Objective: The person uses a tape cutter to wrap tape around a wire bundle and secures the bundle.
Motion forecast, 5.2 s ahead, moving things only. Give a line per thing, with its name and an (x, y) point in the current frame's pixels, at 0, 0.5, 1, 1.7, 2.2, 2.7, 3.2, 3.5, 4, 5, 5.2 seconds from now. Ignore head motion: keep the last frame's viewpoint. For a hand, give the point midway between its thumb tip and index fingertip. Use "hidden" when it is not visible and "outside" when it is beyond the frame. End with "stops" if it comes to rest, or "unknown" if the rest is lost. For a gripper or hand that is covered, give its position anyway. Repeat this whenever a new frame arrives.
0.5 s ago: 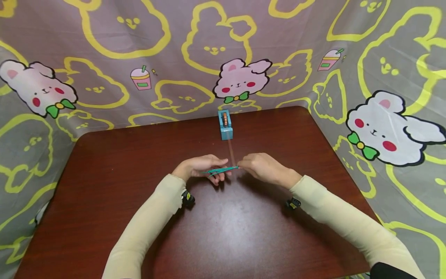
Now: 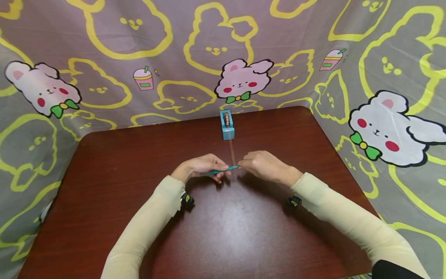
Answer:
teal wire bundle: (229, 169) (238, 165) (238, 165) (239, 161) (228, 161) (230, 161) (230, 159) (231, 159) (240, 156) (232, 155) (231, 155)
left hand: (228, 172) (228, 169) (228, 168) (229, 164) (225, 158) (226, 162) (226, 162) (225, 161) (225, 159) (224, 154) (224, 152)
right hand: (241, 168) (237, 155) (239, 164) (242, 165) (241, 164) (242, 164) (240, 162) stops

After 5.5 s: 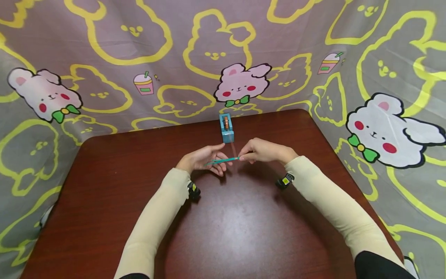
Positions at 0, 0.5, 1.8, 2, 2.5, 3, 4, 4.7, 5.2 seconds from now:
teal wire bundle: (230, 160) (230, 160) (239, 156) (239, 157) (238, 157) (235, 156) (228, 155) (234, 152) (237, 153)
right hand: (240, 162) (240, 162) (235, 157) (237, 159) (237, 160) (239, 158) (234, 156) (234, 141) (236, 150)

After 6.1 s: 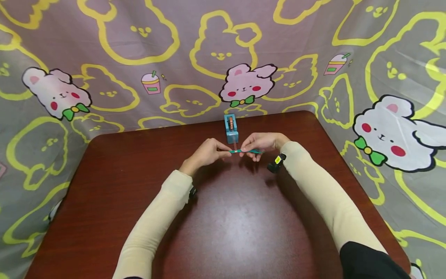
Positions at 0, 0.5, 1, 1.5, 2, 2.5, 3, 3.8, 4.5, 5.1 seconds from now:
teal wire bundle: (240, 151) (230, 152) (229, 151) (232, 150) (238, 148) (239, 149) (237, 149) (230, 148) (232, 146) (237, 143)
left hand: (231, 154) (227, 147) (229, 153) (230, 153) (229, 150) (230, 151) (230, 151) (227, 145) (227, 149) (228, 145)
right hand: (242, 154) (241, 153) (238, 151) (240, 152) (240, 137) (240, 148) (242, 151) (239, 147) (238, 146) (239, 134)

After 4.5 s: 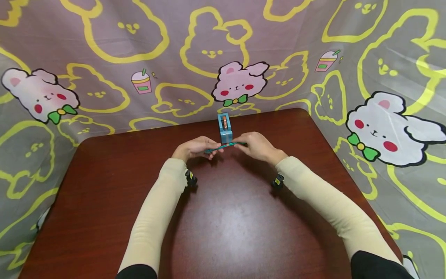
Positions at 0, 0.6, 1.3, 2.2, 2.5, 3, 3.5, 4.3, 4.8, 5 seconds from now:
left hand: (221, 148) (222, 145) (221, 145) stops
right hand: (232, 145) (233, 134) (235, 145) (236, 142) (236, 142) (236, 141) (237, 135) (236, 141) stops

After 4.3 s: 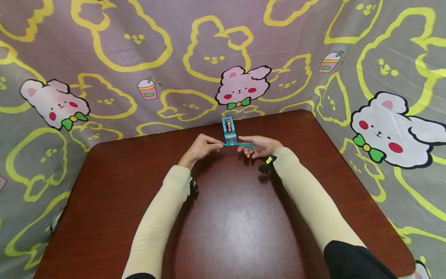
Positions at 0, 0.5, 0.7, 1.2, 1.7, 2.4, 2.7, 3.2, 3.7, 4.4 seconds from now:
teal wire bundle: (236, 144) (236, 145) (235, 144) (228, 141) (228, 142) (229, 139) stops
left hand: (223, 146) (223, 147) (223, 145) (219, 138) stops
right hand: (239, 144) (240, 148) (240, 147) (240, 142) (239, 141) (236, 137) (241, 127) (241, 137) stops

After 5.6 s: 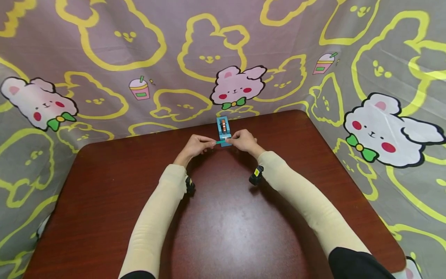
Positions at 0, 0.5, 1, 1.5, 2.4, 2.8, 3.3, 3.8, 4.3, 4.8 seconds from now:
left hand: (216, 142) (219, 138) (223, 137) (224, 137) (223, 136) (224, 136) (219, 137) (220, 145) (218, 151) (217, 151)

